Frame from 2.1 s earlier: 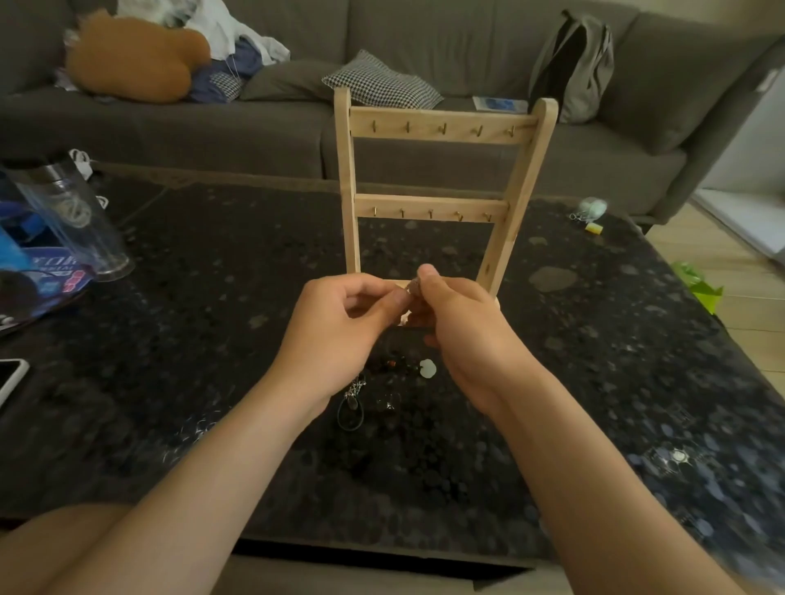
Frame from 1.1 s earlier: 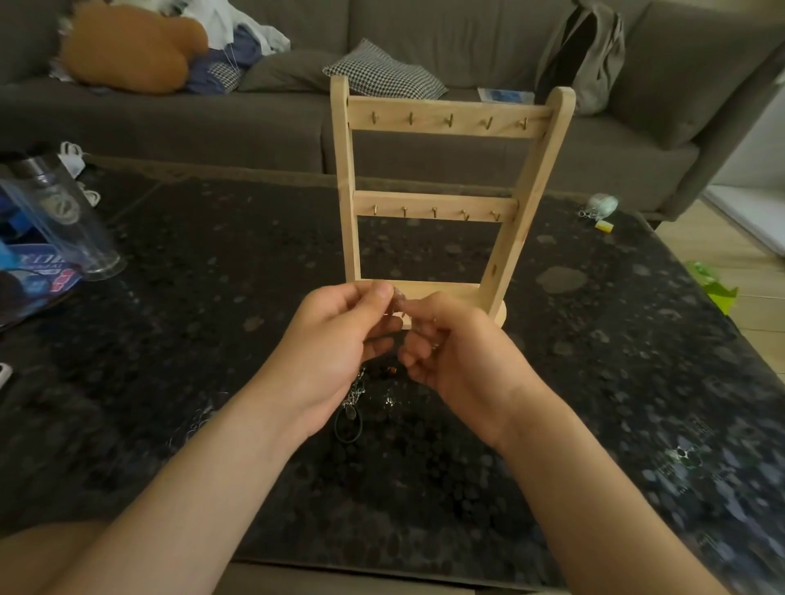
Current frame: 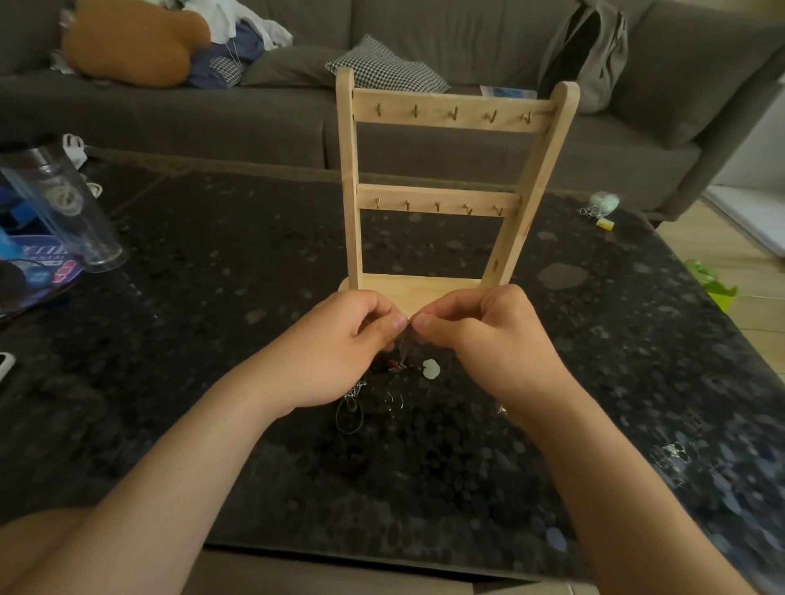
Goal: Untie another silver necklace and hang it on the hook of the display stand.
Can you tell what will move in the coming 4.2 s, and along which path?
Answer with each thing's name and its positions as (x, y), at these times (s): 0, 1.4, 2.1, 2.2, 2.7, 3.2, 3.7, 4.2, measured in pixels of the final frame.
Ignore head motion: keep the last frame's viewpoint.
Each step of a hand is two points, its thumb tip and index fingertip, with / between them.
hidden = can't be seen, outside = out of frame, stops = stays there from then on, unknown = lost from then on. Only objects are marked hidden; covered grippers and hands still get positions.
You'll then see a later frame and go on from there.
thin silver chain necklace: (407, 331) (413, 308) (409, 313) (409, 314) (411, 320) (411, 314) (411, 320) (413, 320)
left hand: (405, 315)/(410, 332) (409, 300)/(419, 304) (402, 298)/(413, 307) (403, 301)/(413, 308) (406, 309)/(414, 319) (394, 306)/(393, 297) (406, 302)/(417, 320) (413, 311)/(419, 320)
right hand: (420, 315)/(416, 327) (432, 280)/(416, 289) (424, 303)/(419, 312) (425, 307)/(421, 321) (417, 314)/(416, 330) (436, 298)/(428, 319) (443, 294)/(429, 324) (437, 297)/(416, 325)

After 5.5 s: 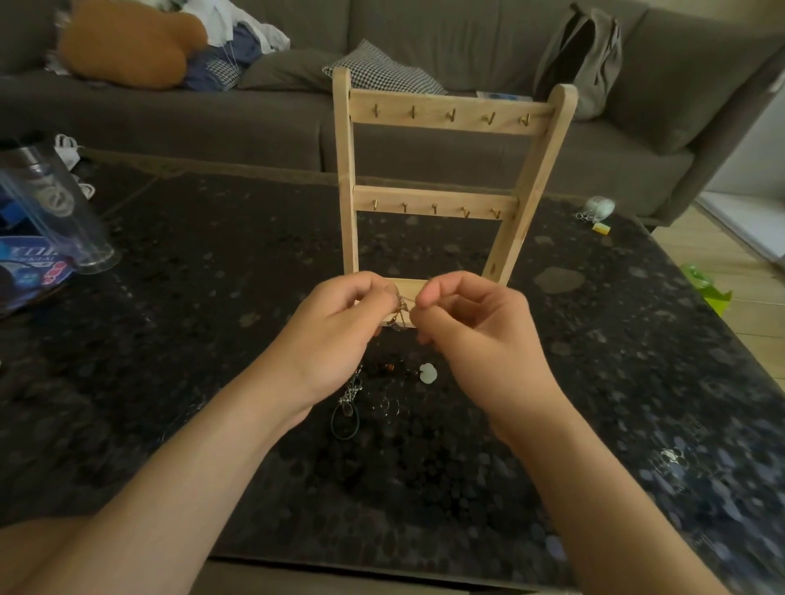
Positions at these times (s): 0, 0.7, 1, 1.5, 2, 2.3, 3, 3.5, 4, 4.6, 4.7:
thin silver chain necklace: (401, 313) (404, 325) (408, 327) (407, 315) (415, 316) (407, 324) (397, 317) (405, 319) (398, 306) (398, 302) (400, 299)
left hand: (391, 291)/(409, 318) (404, 312)/(407, 327) (410, 327)/(399, 338) (397, 295)/(412, 311) (410, 305)/(410, 328) (405, 327)/(394, 338) (394, 305)/(396, 311) (399, 302)/(407, 317) (388, 287)/(397, 307) (394, 284)/(406, 286) (391, 280)/(409, 281)
right hand: (421, 312)/(421, 310) (414, 314)/(409, 320) (427, 319)/(416, 331) (423, 308)/(418, 325) (432, 308)/(424, 320) (423, 316)/(419, 328) (412, 322)/(409, 344) (418, 315)/(412, 324) (425, 319)/(400, 323) (428, 302)/(403, 309) (428, 298)/(406, 305)

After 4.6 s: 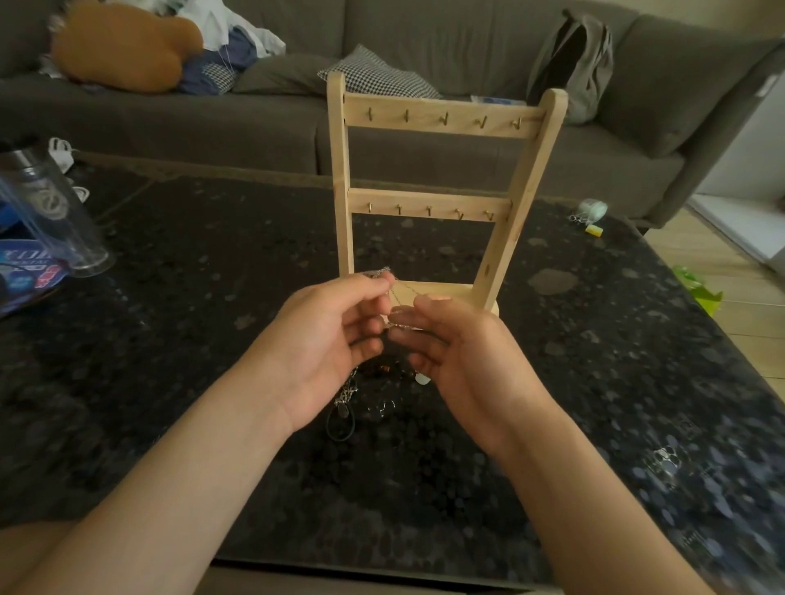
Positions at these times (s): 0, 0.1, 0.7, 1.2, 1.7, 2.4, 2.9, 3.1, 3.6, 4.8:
thin silver chain necklace: (392, 303) (395, 300) (389, 299) (396, 311) (403, 314) (399, 318) (406, 321) (406, 312) (408, 320) (401, 326)
left hand: (389, 286)/(400, 287) (386, 282)/(403, 283) (374, 272)/(385, 280) (380, 284)/(401, 303) (381, 289)/(405, 320) (390, 289)/(399, 304) (390, 290)/(398, 306) (385, 285)/(403, 300) (401, 298)/(423, 311) (406, 302)/(420, 318)
right hand: (423, 303)/(398, 310) (423, 299)/(401, 306) (410, 320)/(410, 303) (416, 312)/(403, 312) (423, 306)/(412, 313) (416, 315)/(402, 318) (420, 314)/(412, 332) (421, 315)/(417, 329) (421, 309)/(407, 311) (422, 310)/(417, 315)

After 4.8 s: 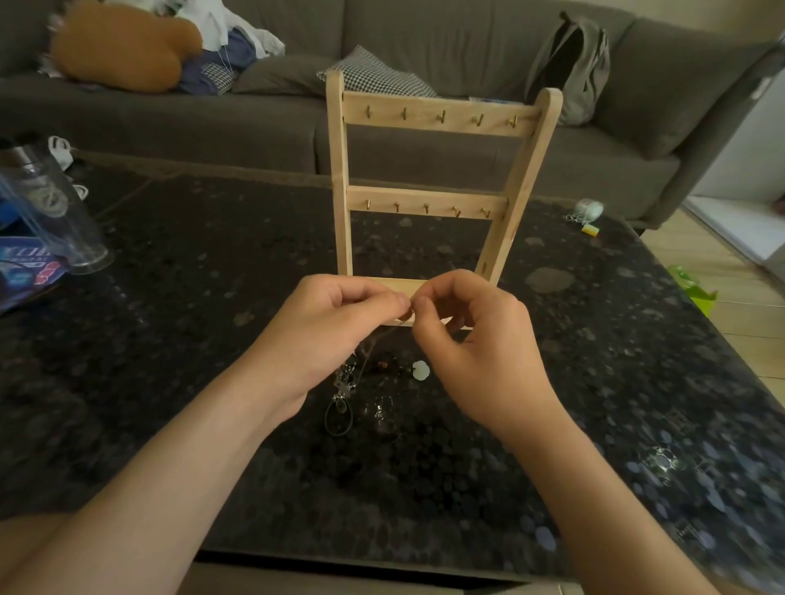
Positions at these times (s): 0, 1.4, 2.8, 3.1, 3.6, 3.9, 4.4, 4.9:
left hand: (404, 296)/(418, 313) (400, 308)/(414, 304) (383, 284)/(395, 282) (357, 285)/(373, 298) (388, 313)/(399, 301) (394, 310)/(397, 289) (400, 333)/(398, 291) (396, 340)/(402, 291)
right hand: (419, 305)/(414, 310) (420, 306)/(418, 314) (432, 293)/(425, 302) (447, 286)/(434, 313) (462, 289)/(440, 300) (445, 321)/(437, 309) (402, 334)/(396, 343) (408, 338)/(404, 352)

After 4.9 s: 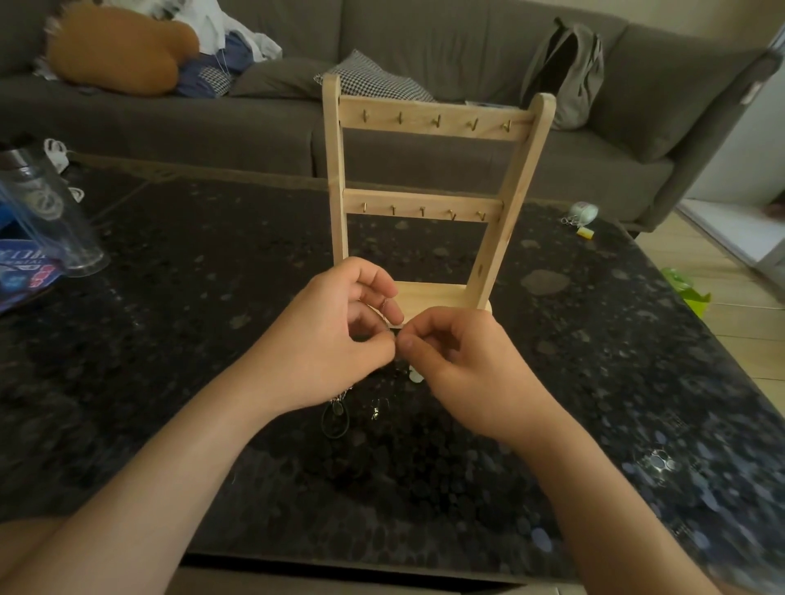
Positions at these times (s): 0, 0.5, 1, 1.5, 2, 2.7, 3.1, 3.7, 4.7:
left hand: (392, 342)/(398, 294) (376, 329)/(395, 286) (384, 331)/(400, 286) (380, 322)/(400, 282) (390, 323)/(397, 273) (391, 323)/(404, 276) (386, 325)/(402, 279) (401, 337)/(414, 318) (390, 321)/(395, 329)
right hand: (404, 341)/(400, 355) (422, 326)/(405, 328) (416, 334)/(392, 337) (417, 321)/(410, 337) (416, 316)/(407, 331) (408, 333)/(397, 336) (401, 326)/(398, 338) (412, 335)/(412, 341) (426, 338)/(427, 344)

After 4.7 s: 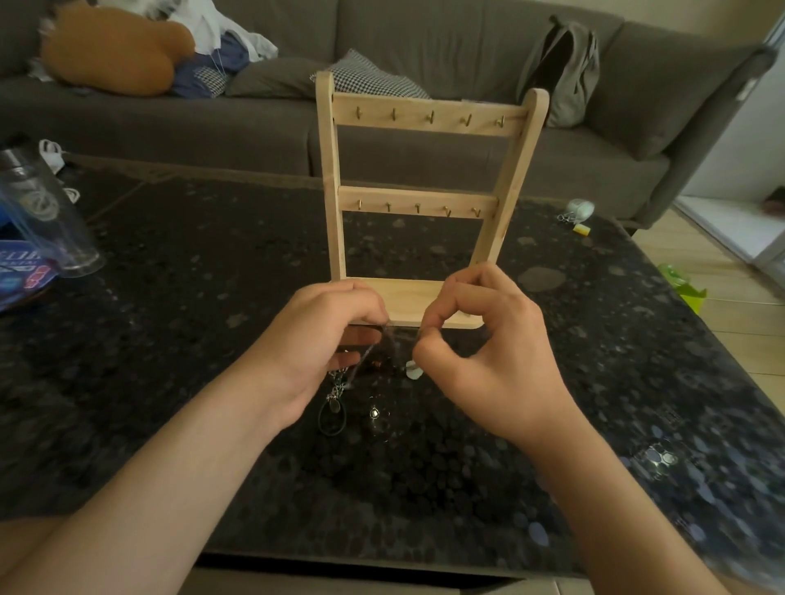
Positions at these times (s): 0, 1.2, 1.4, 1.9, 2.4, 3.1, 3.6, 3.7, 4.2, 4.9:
thin silver chain necklace: (392, 332) (400, 323) (400, 323) (408, 339) (388, 349) (393, 315) (407, 319) (408, 321) (412, 322) (406, 328)
left hand: (386, 316)/(391, 325) (391, 305)/(394, 292) (395, 309)/(396, 297) (392, 331)/(408, 322) (369, 309)/(380, 305) (369, 288)/(382, 288) (403, 321)/(412, 324) (404, 318)/(411, 320) (404, 308)/(416, 323) (406, 330)/(404, 333)
right hand: (421, 333)/(422, 339) (417, 322)/(407, 330) (416, 325)/(408, 335) (451, 311)/(441, 321) (459, 309)/(463, 296) (406, 326)/(403, 326) (410, 324)/(413, 331) (415, 326)/(413, 330) (427, 332)/(433, 325) (419, 329)/(418, 338)

